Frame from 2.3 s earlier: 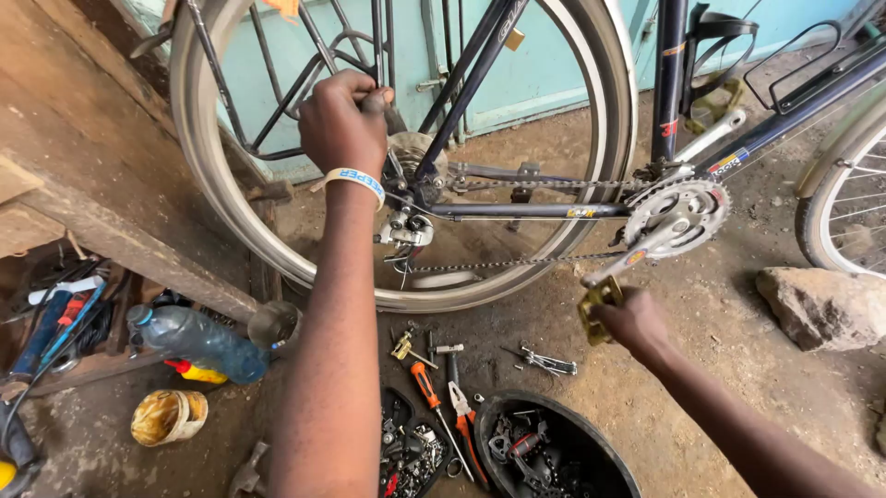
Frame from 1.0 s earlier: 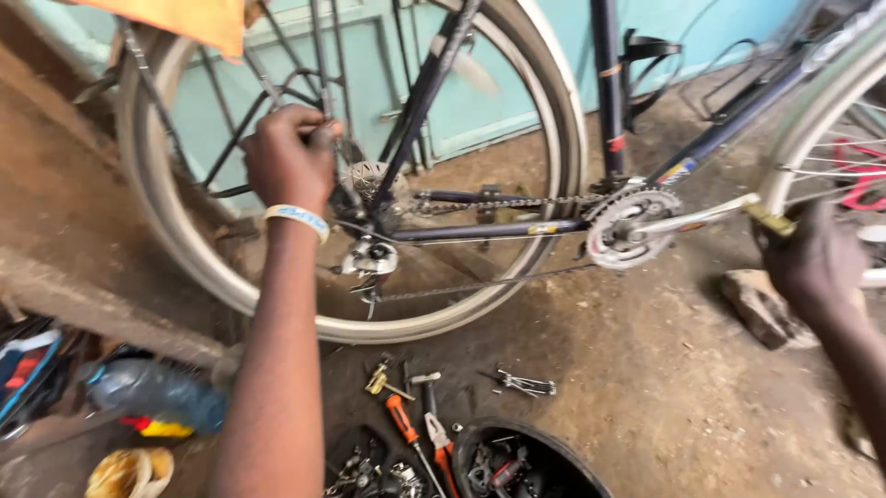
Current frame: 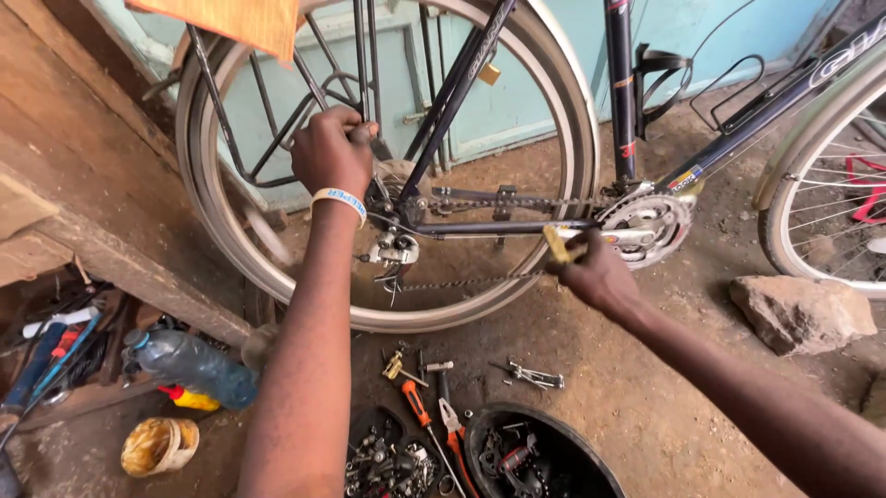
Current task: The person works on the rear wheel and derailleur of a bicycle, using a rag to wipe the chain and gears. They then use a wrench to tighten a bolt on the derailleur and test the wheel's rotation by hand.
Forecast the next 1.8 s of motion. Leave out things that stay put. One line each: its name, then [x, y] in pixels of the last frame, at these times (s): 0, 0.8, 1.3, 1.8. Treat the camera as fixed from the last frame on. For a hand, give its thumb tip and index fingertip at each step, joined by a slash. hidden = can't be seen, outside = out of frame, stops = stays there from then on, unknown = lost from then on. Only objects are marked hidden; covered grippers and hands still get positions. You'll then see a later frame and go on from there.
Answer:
gold bicycle pedal on crank: [561, 249] [753, 254] [596, 331] [619, 174]
right hand: [538, 271]/[565, 251] [776, 275]/[777, 243] [578, 361]/[601, 317] [583, 179]/[615, 173]

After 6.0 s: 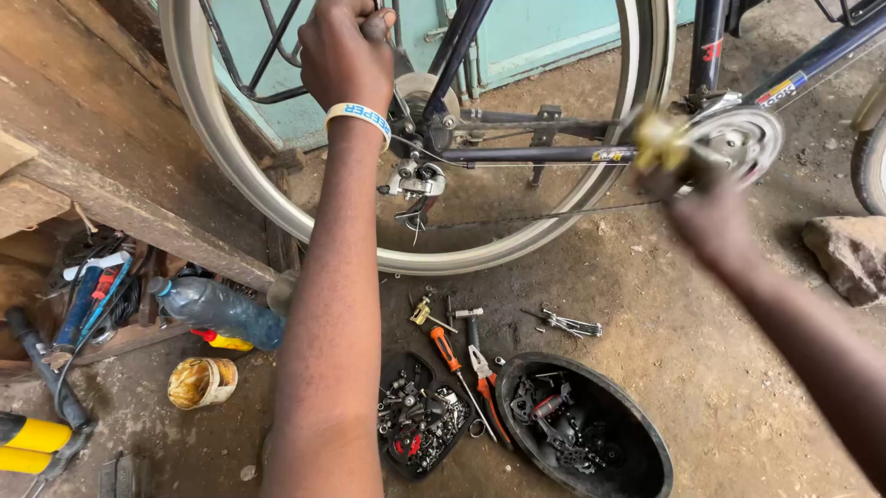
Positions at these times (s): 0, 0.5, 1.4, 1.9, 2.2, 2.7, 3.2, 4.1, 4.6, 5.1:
dark blue bicycle: [547, 155] [542, 169] [527, 165] [533, 180] [531, 190] [533, 183] [528, 189] [532, 191] [555, 180] [560, 149]
gold bicycle pedal on crank: [660, 141] [813, 240] [683, 280] [675, 286] [673, 285] [675, 285] [672, 284] [672, 286] [681, 313] [681, 313]
left hand: [379, 15]/[378, 36] [381, 15]/[378, 29] [376, 30]/[375, 34] [371, 51]/[372, 51] [370, 46]/[374, 52] [372, 40]/[375, 45] [372, 41]/[374, 58] [374, 42]/[377, 53] [374, 38]/[370, 41] [359, 44]/[368, 29]
right hand: [641, 177]/[647, 161] [815, 269]/[824, 265] [662, 304]/[706, 276] [663, 309]/[698, 281] [664, 307]/[697, 280] [666, 304]/[697, 282] [665, 306]/[700, 281] [669, 303]/[701, 283] [586, 191]/[583, 200] [571, 176]/[560, 170]

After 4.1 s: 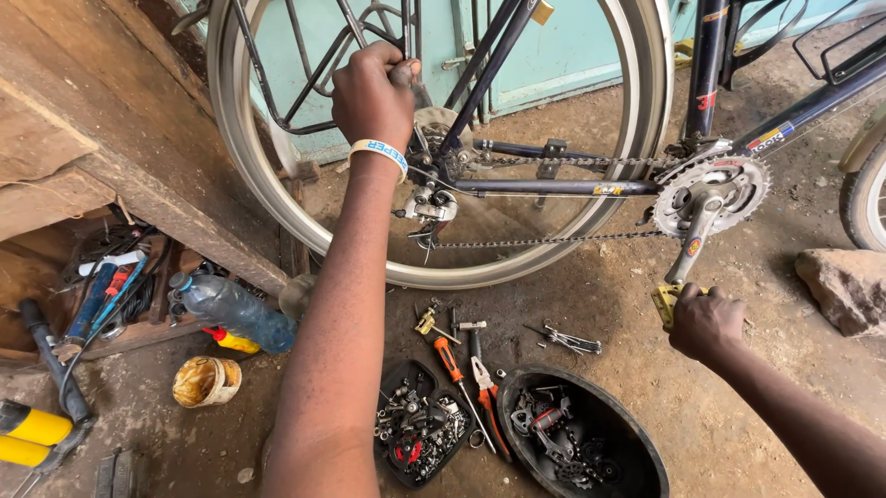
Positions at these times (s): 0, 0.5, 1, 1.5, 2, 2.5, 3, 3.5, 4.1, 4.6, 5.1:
dark blue bicycle: [554, 187] [558, 182] [559, 170] [553, 172] [545, 196] [557, 201] [575, 211] stops
yellow-orange rag: outside outside outside outside outside outside outside outside [277, 239] [423, 241] [417, 204]
left hand: [405, 66]/[407, 76] [405, 63]/[402, 65] [390, 67]/[400, 55] [392, 68]/[399, 57] [397, 79]/[398, 74] [404, 80]/[395, 79] outside [498, 153]/[507, 175] [326, 108]/[357, 149] [485, 224]/[464, 168] [451, 218]/[441, 171]
right hand: [667, 322]/[698, 304] [591, 208]/[587, 217] [576, 195]/[566, 190] [573, 202]/[569, 192] [477, 239]/[480, 242] [428, 181]/[435, 184] [454, 121]/[453, 130] outside/[435, 26] [339, 219]/[348, 195] [476, 137]/[434, 165] [445, 196]/[464, 160]

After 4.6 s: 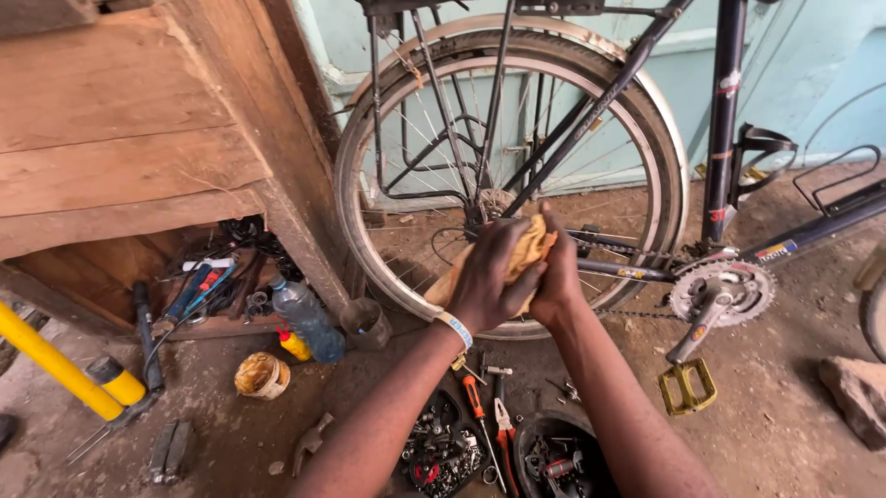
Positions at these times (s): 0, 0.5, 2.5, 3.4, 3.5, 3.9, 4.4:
yellow-orange rag: [518, 249] [506, 240] outside hidden hidden hidden hidden
left hand: [540, 266]/[530, 225] [511, 262]/[508, 227] outside [439, 252]/[445, 250] [436, 250]/[445, 249] [441, 262]/[448, 257] [444, 267]/[447, 258]
right hand: [540, 207]/[504, 222] [511, 244]/[529, 221] [513, 250]/[504, 240] [558, 277]/[560, 273] [563, 277]/[563, 271] [575, 285]/[574, 278] [511, 336]/[512, 331]

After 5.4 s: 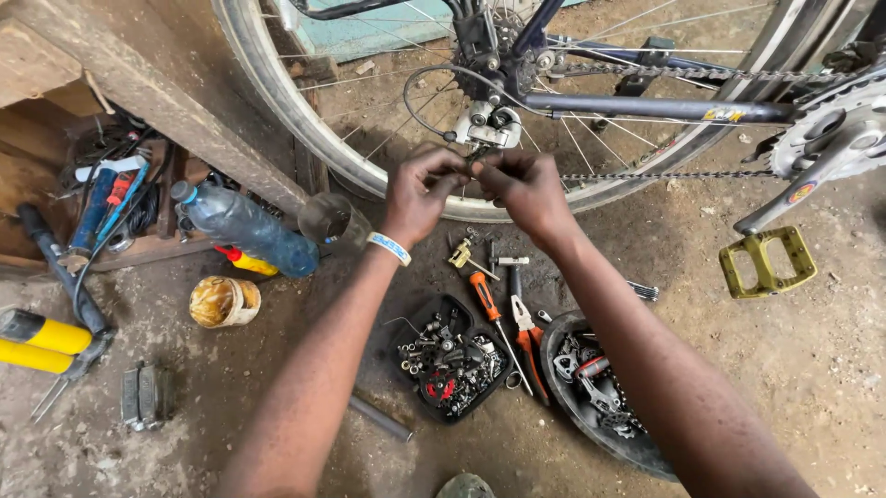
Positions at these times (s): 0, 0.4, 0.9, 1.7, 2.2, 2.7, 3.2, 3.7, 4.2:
left hand: [461, 173]/[466, 163] [477, 166]/[479, 163] [475, 164]/[479, 158] [475, 162]/[475, 154] [471, 157]/[471, 152] [470, 160]/[470, 156] [475, 161]/[476, 154] [472, 164]/[471, 155] [466, 165]/[485, 153]
right hand: [470, 171]/[470, 168] [497, 153]/[494, 158] [487, 151]/[496, 154] [476, 147]/[474, 159] [486, 155]/[482, 164] [480, 170]/[484, 162] [486, 159]/[491, 161] [479, 162]/[485, 157] [482, 167]/[490, 151]

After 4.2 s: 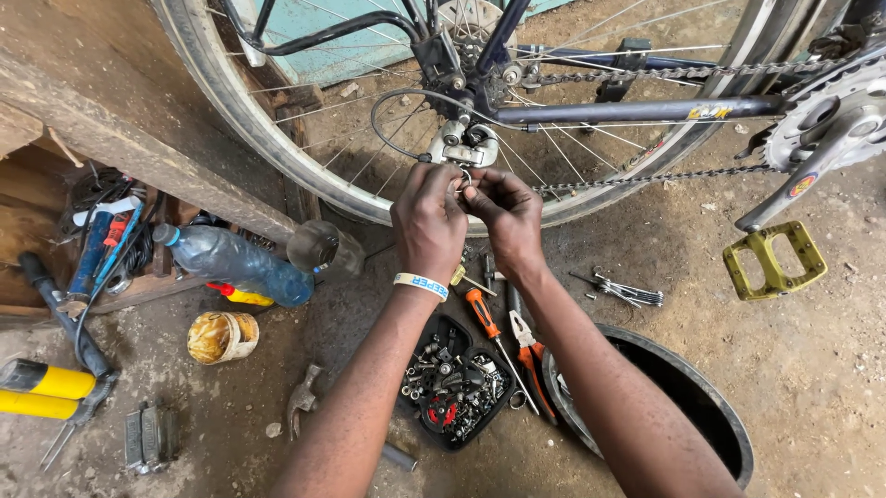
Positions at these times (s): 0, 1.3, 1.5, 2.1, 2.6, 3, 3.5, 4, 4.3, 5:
left hand: [444, 187]/[461, 175] [450, 191]/[465, 179] [452, 188]/[467, 177] [459, 178]/[456, 178] [458, 179]/[458, 177] [455, 177]/[458, 178] [454, 175]/[459, 176] [453, 177]/[457, 179] [456, 172]/[437, 167] [458, 175]/[442, 168]
right hand: [462, 187]/[469, 170] [468, 188]/[468, 197] [470, 186]/[469, 196] [470, 191]/[466, 198] [464, 174]/[466, 187] [470, 188]/[464, 200] [466, 175]/[471, 184] [468, 185]/[471, 190] [470, 192]/[473, 197] [466, 195]/[473, 185]

